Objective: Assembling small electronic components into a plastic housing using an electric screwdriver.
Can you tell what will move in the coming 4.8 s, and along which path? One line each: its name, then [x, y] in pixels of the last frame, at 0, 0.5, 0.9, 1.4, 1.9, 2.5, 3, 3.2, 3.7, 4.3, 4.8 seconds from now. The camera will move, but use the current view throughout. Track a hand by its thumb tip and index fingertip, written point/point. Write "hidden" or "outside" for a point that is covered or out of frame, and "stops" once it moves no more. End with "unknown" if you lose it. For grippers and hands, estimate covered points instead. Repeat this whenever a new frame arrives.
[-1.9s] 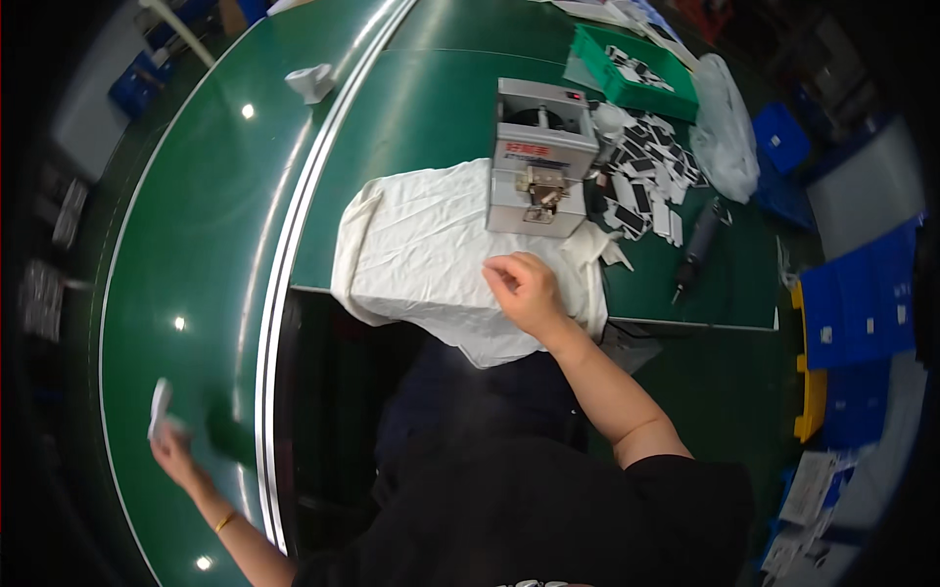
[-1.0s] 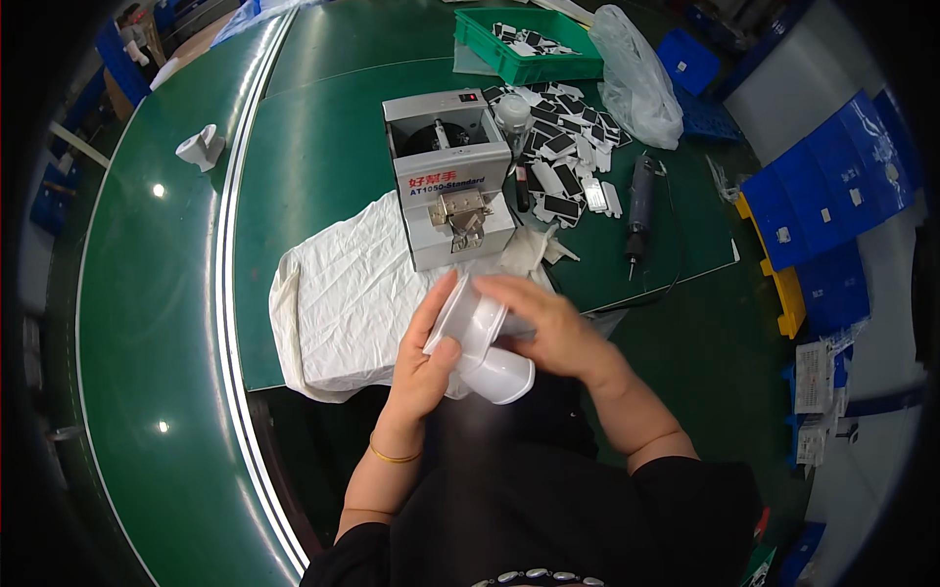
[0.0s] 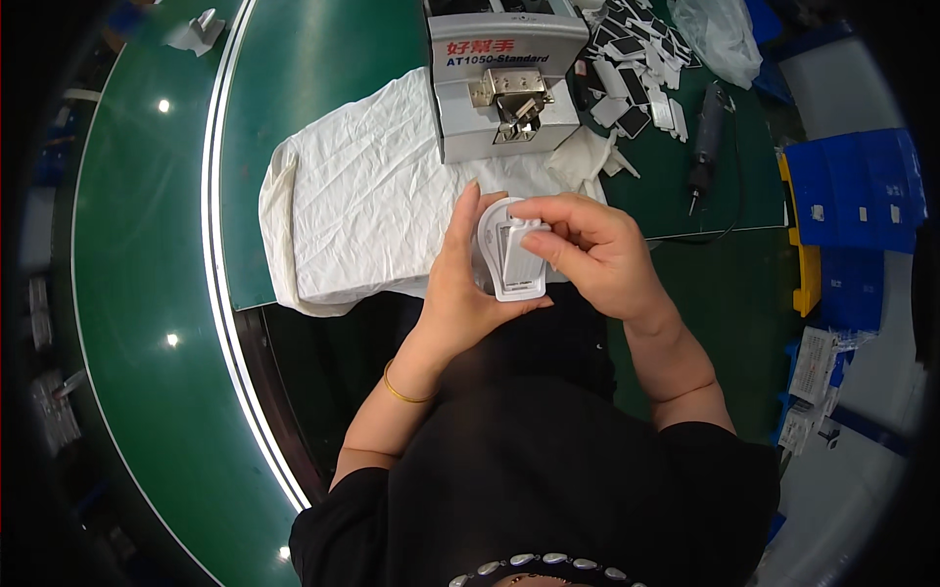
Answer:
white toilet-shaped plastic housing: [510, 249] [518, 264] [522, 274] [514, 241] stops
dark electric screwdriver: [708, 139] [708, 139] [708, 139] [711, 129] [724, 128] outside [669, 33] [704, 149] [682, 161] [658, 156] [741, 112]
small white battery cover: [523, 254] [520, 276] [526, 302] [513, 252] [518, 259] [522, 264] [524, 264] [527, 265] [528, 265] [529, 264] [522, 260]
left hand: [545, 303]/[469, 180] [547, 320]/[477, 198] [524, 294]/[470, 187] [538, 286]/[477, 180] [542, 292]/[536, 223] [532, 297]/[538, 223] stops
right hand: [534, 242]/[520, 205] [528, 254]/[529, 182] [533, 280]/[543, 191] [684, 120]/[710, 109] [736, 125]/[722, 86] [540, 2]/outside [572, 47]/outside [573, 132]/[617, 7] [550, 165]/[590, 52] [532, 164]/[569, 75] [714, 85]/[727, 85]

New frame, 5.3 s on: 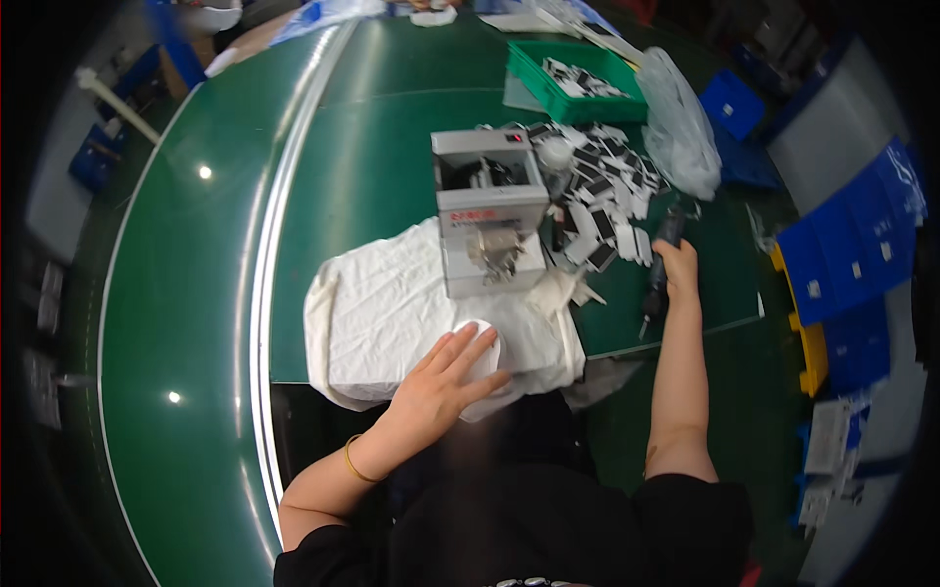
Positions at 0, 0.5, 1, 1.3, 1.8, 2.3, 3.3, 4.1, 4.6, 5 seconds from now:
white toilet-shaped plastic housing: [477, 360] [219, 272] [219, 270] [243, 201] stops
white toilet-shaped plastic housing: hidden hidden hidden hidden hidden hidden outside [290, 463] [481, 370] [506, 348]
small white battery cover: hidden hidden hidden hidden hidden hidden hidden hidden [597, 236] [528, 307]
left hand: [469, 387]/[504, 371] [242, 286]/[221, 287] [258, 266]/[212, 272] [381, 258]/[348, 234] [396, 267]/[382, 257] [315, 314]/[303, 308] outside [298, 424]/[255, 384] [493, 399]/[463, 320] [514, 392]/[472, 312]
right hand: [656, 242]/[658, 238] [668, 243]/[688, 230] [523, 313]/[523, 297] [475, 325]/[478, 313] [469, 329]/[472, 318] [472, 296]/[476, 282] [516, 247]/[513, 238] [597, 220]/[603, 210] [599, 250]/[601, 230] [545, 322]/[549, 298]

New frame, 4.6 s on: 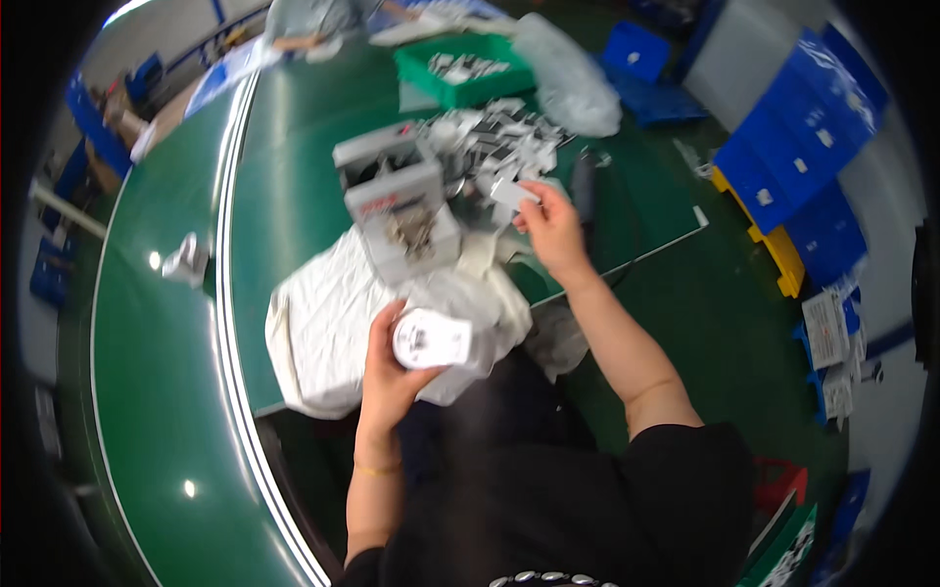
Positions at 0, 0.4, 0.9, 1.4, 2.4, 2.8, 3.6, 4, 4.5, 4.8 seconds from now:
white toilet-shaped plastic housing: [430, 340] [453, 318] [447, 348] [454, 361] [443, 329] [452, 333] [465, 333] [469, 332] stops
dark electric screwdriver: [583, 194] [583, 194] [583, 194] [583, 194] [583, 194] [590, 205] [389, 141] [421, 135] [436, 214] [435, 216]
small white battery cover: [513, 195] [458, 272] [448, 347] [450, 363] [444, 335] [454, 341] [461, 341] stops
left hand: [452, 367]/[404, 301] [467, 353]/[409, 291] [478, 383]/[400, 291] [480, 399]/[415, 299] [474, 363]/[410, 293] [472, 363]/[444, 309] [475, 365]/[460, 315] stops
right hand: [518, 207]/[515, 189] [476, 279]/[475, 258] [451, 326]/[438, 304] [451, 350]/[433, 325] [533, 227]/[544, 195] [585, 190]/[580, 189] [371, 168]/[382, 109] [385, 159]/[402, 120] [417, 241]/[429, 176] [418, 243]/[428, 181]

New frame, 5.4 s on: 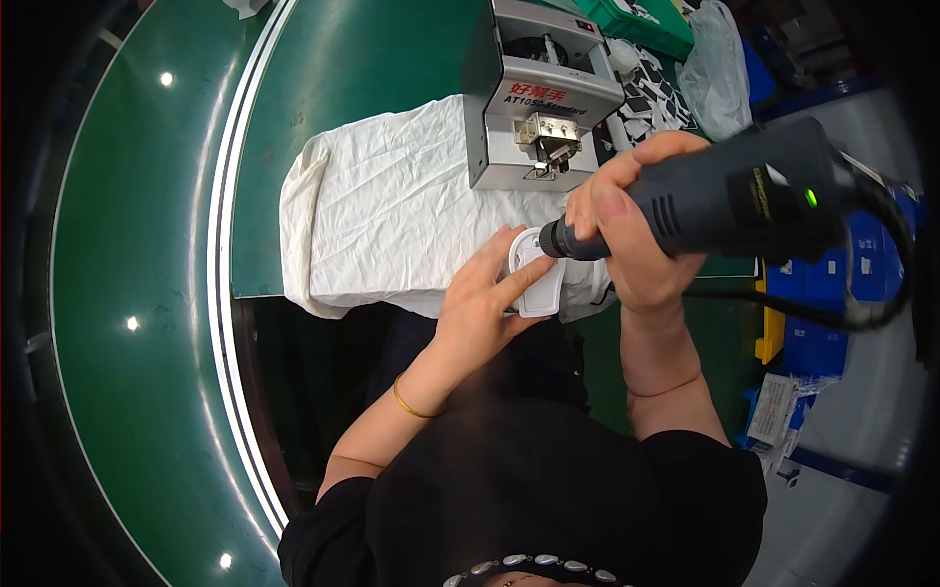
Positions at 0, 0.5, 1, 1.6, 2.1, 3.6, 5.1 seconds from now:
white toilet-shaped plastic housing: [536, 271] [529, 280] [510, 261] [181, 162] [187, 162] [213, 78] [213, 78]
dark electric screwdriver: [705, 198] [730, 174] [676, 192] [665, 191] [669, 194] stops
left hand: [531, 316]/[551, 259] [529, 313]/[543, 262] [492, 295]/[538, 277] [199, 171]/[185, 176] [218, 171]/[164, 175] [415, 93]/[398, 46] [417, 104]/[415, 66]
right hand: [598, 195]/[638, 138] [694, 154]/[705, 152] [665, 168]/[667, 172] [666, 166]/[681, 169] [667, 168]/[684, 172] [666, 174]/[685, 178] [690, 199]/[693, 194]

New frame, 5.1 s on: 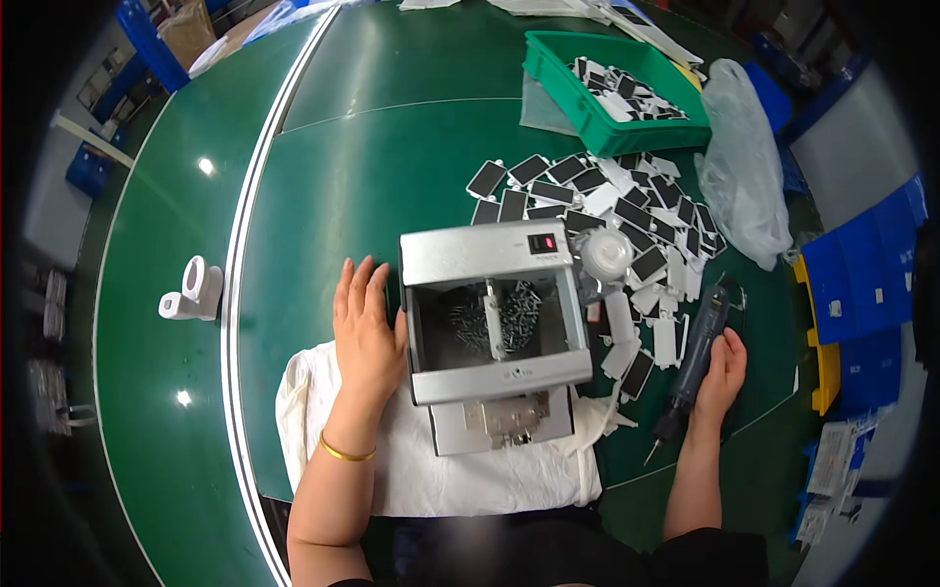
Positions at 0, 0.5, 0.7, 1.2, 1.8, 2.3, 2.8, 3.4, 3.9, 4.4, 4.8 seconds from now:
left hand: [394, 310]/[382, 267] [394, 307]/[381, 268] [410, 274]/[386, 244] [424, 279]/[391, 253] [426, 273]/[395, 256] [423, 272]/[394, 256] [437, 274]/[402, 254] [425, 280]/[398, 255] [428, 280]/[381, 238] [429, 281]/[386, 239] [419, 289]/[394, 248]
right hand: [719, 341]/[724, 329] [719, 339]/[724, 326] [734, 321]/[735, 314] [751, 322]/[746, 329] [630, 563]/[606, 518] [421, 495]/[424, 490] [428, 481]/[437, 480] [415, 481]/[428, 476] [411, 483]/[423, 476] [412, 479]/[418, 473] [404, 480]/[417, 472]

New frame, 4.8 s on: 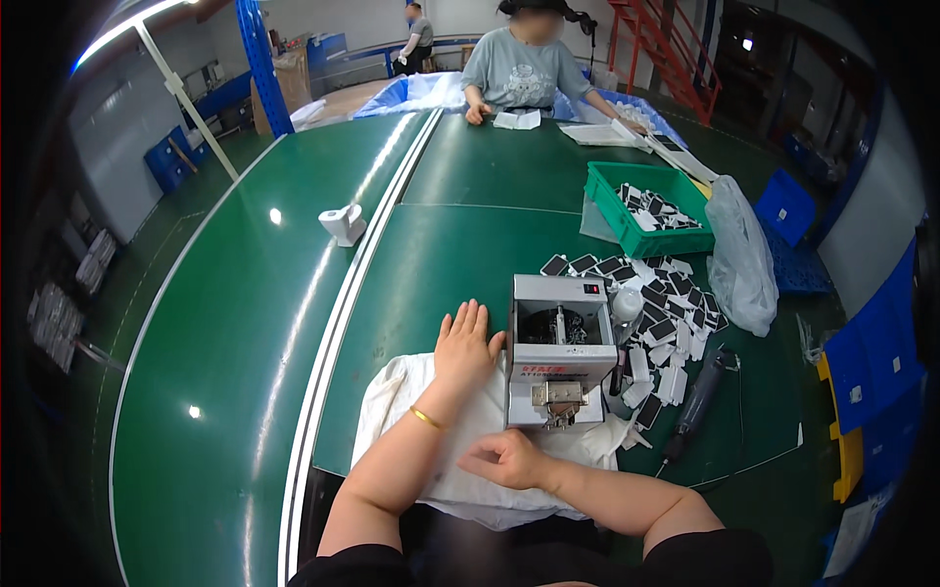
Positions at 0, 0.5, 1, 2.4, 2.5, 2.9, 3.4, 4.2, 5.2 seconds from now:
right hand: [460, 464]/[470, 464] [460, 461]/[469, 464] [465, 451]/[471, 455] [459, 465]/[471, 466] [456, 481]/[468, 479] [458, 501]/[466, 497] [464, 490]/[467, 486] [467, 479]/[471, 478] [463, 477]/[467, 478]

